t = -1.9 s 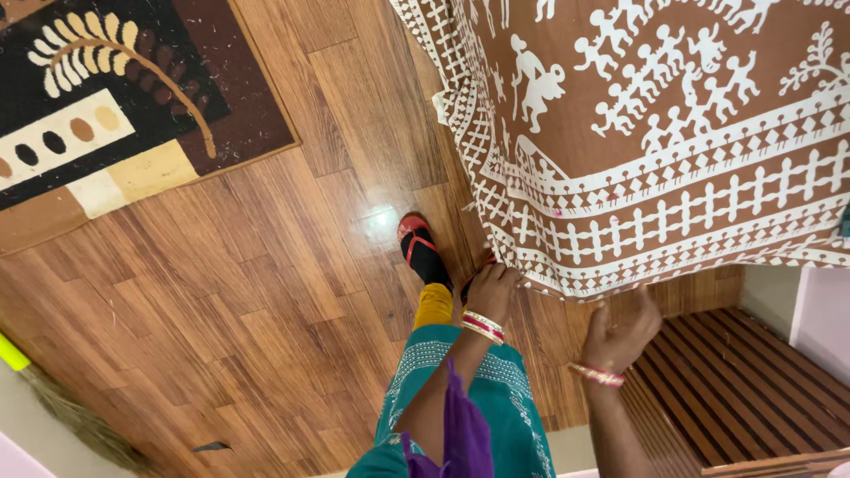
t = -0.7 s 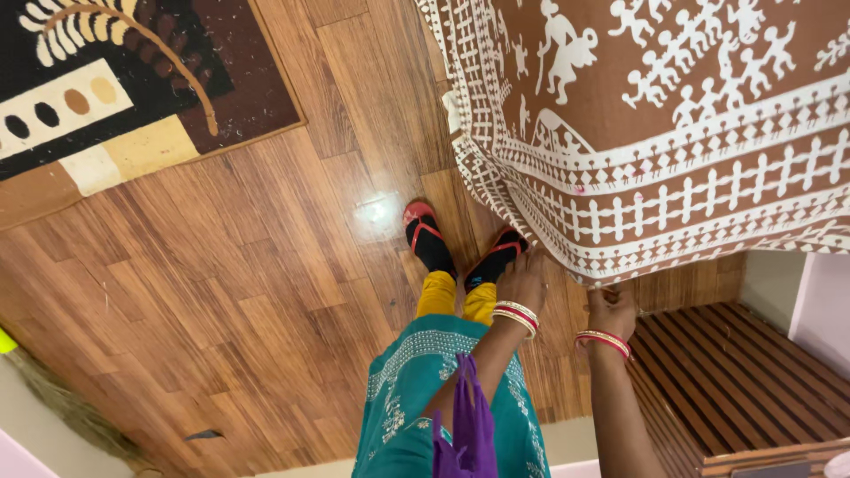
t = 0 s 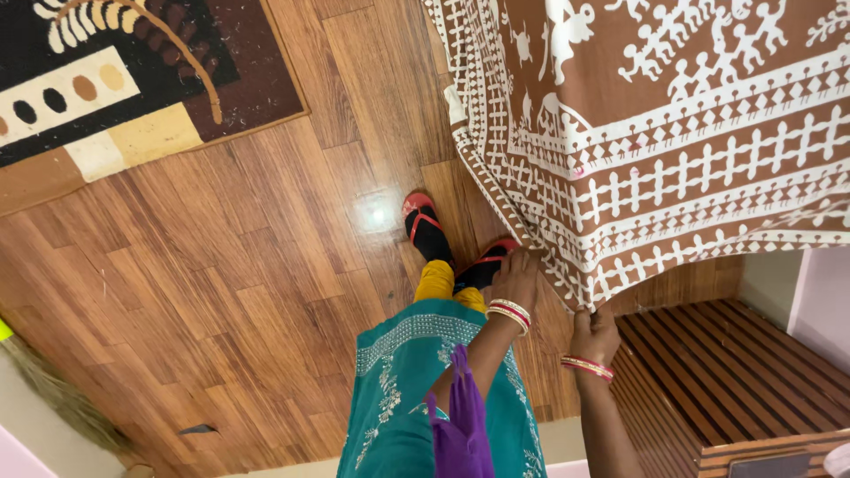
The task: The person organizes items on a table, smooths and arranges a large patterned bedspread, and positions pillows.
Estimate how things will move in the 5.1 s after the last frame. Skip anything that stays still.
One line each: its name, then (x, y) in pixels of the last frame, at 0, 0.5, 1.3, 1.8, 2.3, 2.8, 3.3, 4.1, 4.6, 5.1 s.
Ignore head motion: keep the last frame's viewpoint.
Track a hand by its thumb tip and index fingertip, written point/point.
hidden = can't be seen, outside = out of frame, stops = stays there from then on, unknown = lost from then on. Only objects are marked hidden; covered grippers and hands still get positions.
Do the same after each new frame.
brown and white patterned bedspread: (651, 133) (658, 146) (665, 133) outside outside outside outside outside outside outside
left hand: (530, 276)/(537, 251) (538, 303)/(540, 289) (586, 241)/(601, 204) (584, 230)/(601, 189) (528, 201)/(547, 153) outside outside outside outside outside
right hand: (583, 310)/(591, 302) (637, 323)/(638, 310) (609, 253)/(644, 216) (576, 266)/(631, 206) (591, 203)/(644, 153) outside outside (696, 180)/(726, 199) outside outside

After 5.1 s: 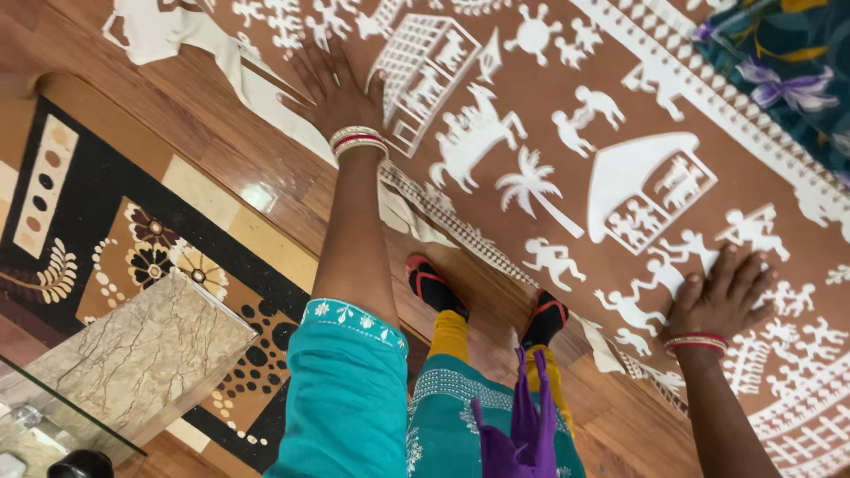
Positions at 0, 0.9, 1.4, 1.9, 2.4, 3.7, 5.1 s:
brown and white patterned bedspread: (545, 153) (452, 76) (436, 66) (428, 57) outside outside outside
left hand: (397, 79)/(354, 36) (394, 59)/(380, 16) (369, 51)/outside unknown
right hand: (696, 269)/(735, 241) (477, 135)/(499, 97) (478, 139)/(500, 101) (486, 147)/(508, 107) (350, 15)/outside outside outside

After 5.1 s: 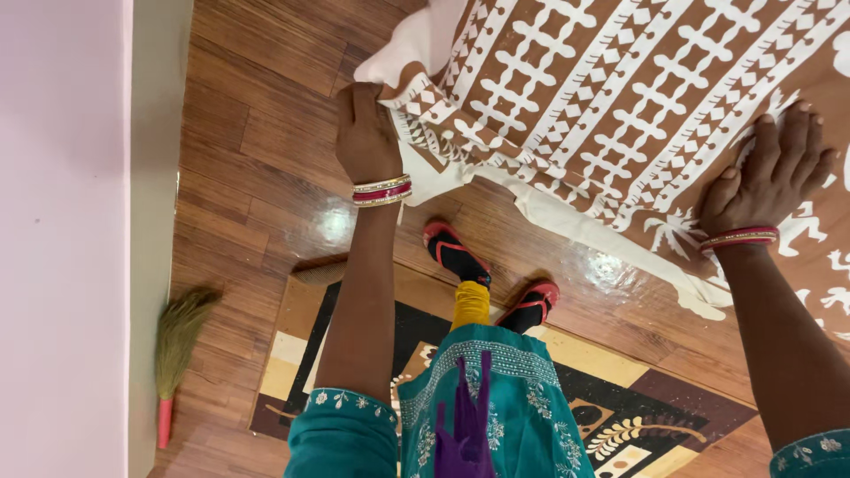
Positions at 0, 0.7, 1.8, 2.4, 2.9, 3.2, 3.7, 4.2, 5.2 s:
brown and white patterned bedspread: (651, 119) (697, 144) (812, 117) (804, 133) (799, 123) (807, 115) (816, 141) outside (808, 189)
left hand: (379, 101)/(373, 81) (397, 115)/(398, 107) (675, 130)/(671, 56) (673, 108)/(665, 46) (675, 117)/(670, 54) (666, 119)/(659, 53) (665, 122)/(662, 57) (796, 219)/(835, 162) (830, 284)/outside
right hand: (739, 165)/(762, 119) (735, 164)/(755, 120) (781, 151)/(835, 107) (741, 137)/(803, 94) (799, 112)/outside outside (783, 189)/(831, 158) outside outside

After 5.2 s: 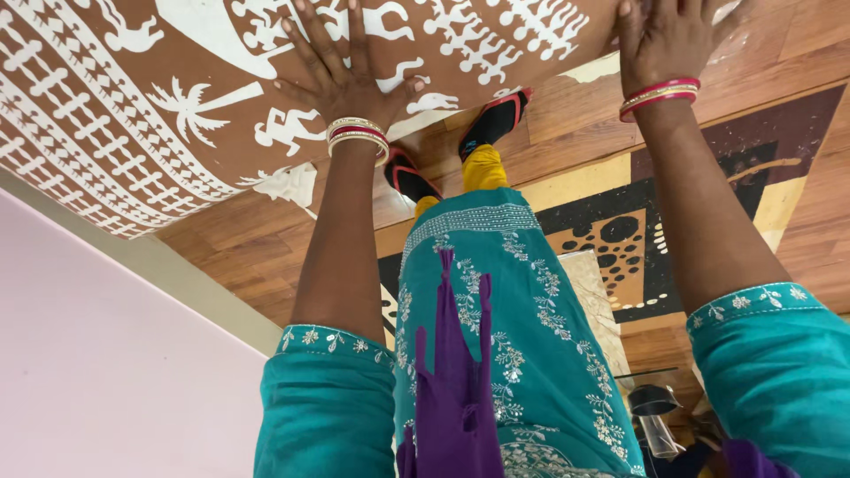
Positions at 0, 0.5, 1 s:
brown and white patterned bedspread: (279, 80) (359, 31) (359, 31)
left hand: (429, 86)/(352, 2) (378, 188)/(354, 153) (375, 352)/(362, 334)
right hand: (638, 10)/outside (628, 252)/(652, 220) (618, 321)/(633, 294)

